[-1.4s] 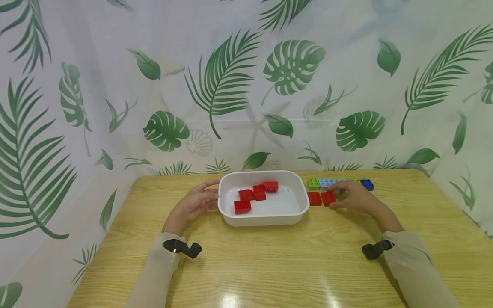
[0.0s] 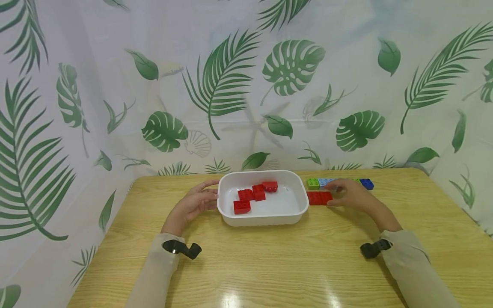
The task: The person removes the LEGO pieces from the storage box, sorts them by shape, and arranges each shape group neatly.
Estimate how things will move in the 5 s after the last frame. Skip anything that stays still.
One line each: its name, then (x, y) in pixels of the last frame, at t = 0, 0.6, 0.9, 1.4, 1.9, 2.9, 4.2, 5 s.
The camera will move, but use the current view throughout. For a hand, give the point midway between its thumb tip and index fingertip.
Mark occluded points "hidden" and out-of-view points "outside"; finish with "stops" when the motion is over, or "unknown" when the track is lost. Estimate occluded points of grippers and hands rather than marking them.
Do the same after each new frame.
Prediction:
red LEGO brick: (259, 192) (259, 192) (259, 192) (259, 192) (259, 192) (260, 195) (259, 196) (268, 186)
right hand: (325, 193) (309, 184) (290, 183) (271, 186) (264, 191) (262, 192) (263, 194) (271, 185)

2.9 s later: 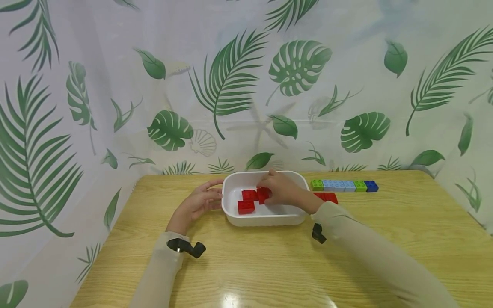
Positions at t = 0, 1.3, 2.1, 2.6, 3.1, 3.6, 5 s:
red LEGO brick: (263, 195) (263, 196) (272, 186) (299, 176) (329, 179) (346, 191) (342, 198)
right hand: (266, 192) (267, 194) (275, 186) (302, 176) (328, 180) (344, 189) (339, 196)

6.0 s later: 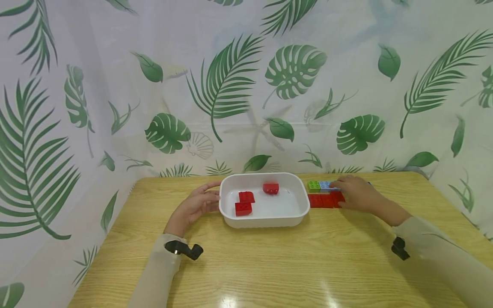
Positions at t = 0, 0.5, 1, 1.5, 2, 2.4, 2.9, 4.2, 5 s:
red LEGO brick: (271, 188) (271, 188) (271, 188) (271, 189) (271, 189) (274, 191) (278, 191) (283, 183) (338, 176)
right hand: (334, 193) (316, 182) (287, 184) (277, 188) (274, 187) (277, 188) (280, 187) (288, 182) (337, 175)

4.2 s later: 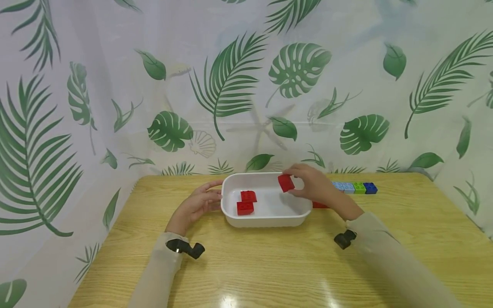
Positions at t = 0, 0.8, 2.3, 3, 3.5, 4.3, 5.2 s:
red LEGO brick: (286, 182) (341, 177) (355, 196) (353, 199) stops
right hand: (290, 181) (341, 175) (353, 194) (351, 196) (351, 197) (350, 196) (344, 183)

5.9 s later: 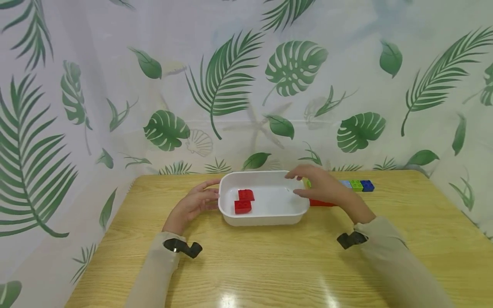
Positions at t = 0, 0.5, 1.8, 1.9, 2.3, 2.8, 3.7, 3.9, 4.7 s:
red LEGO brick: (246, 195) (246, 195) (249, 197) (250, 197) (254, 197) (255, 197) (259, 189) (264, 185) (314, 175)
right hand: (294, 183) (265, 187) (254, 194) (256, 195) (260, 195) (260, 196) (264, 187) (269, 182) (314, 174)

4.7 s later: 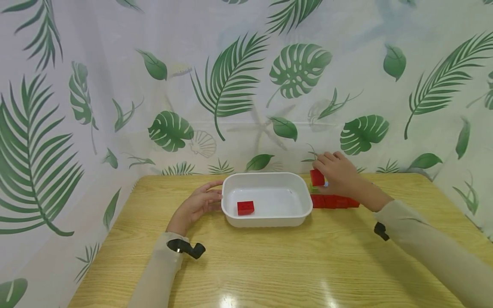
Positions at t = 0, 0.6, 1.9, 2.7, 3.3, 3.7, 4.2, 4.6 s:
red LEGO brick: (317, 177) (357, 181) (367, 198) stops
right hand: (317, 176) (355, 180) (362, 195) (362, 196) (361, 196) (361, 197) (359, 194) (342, 184)

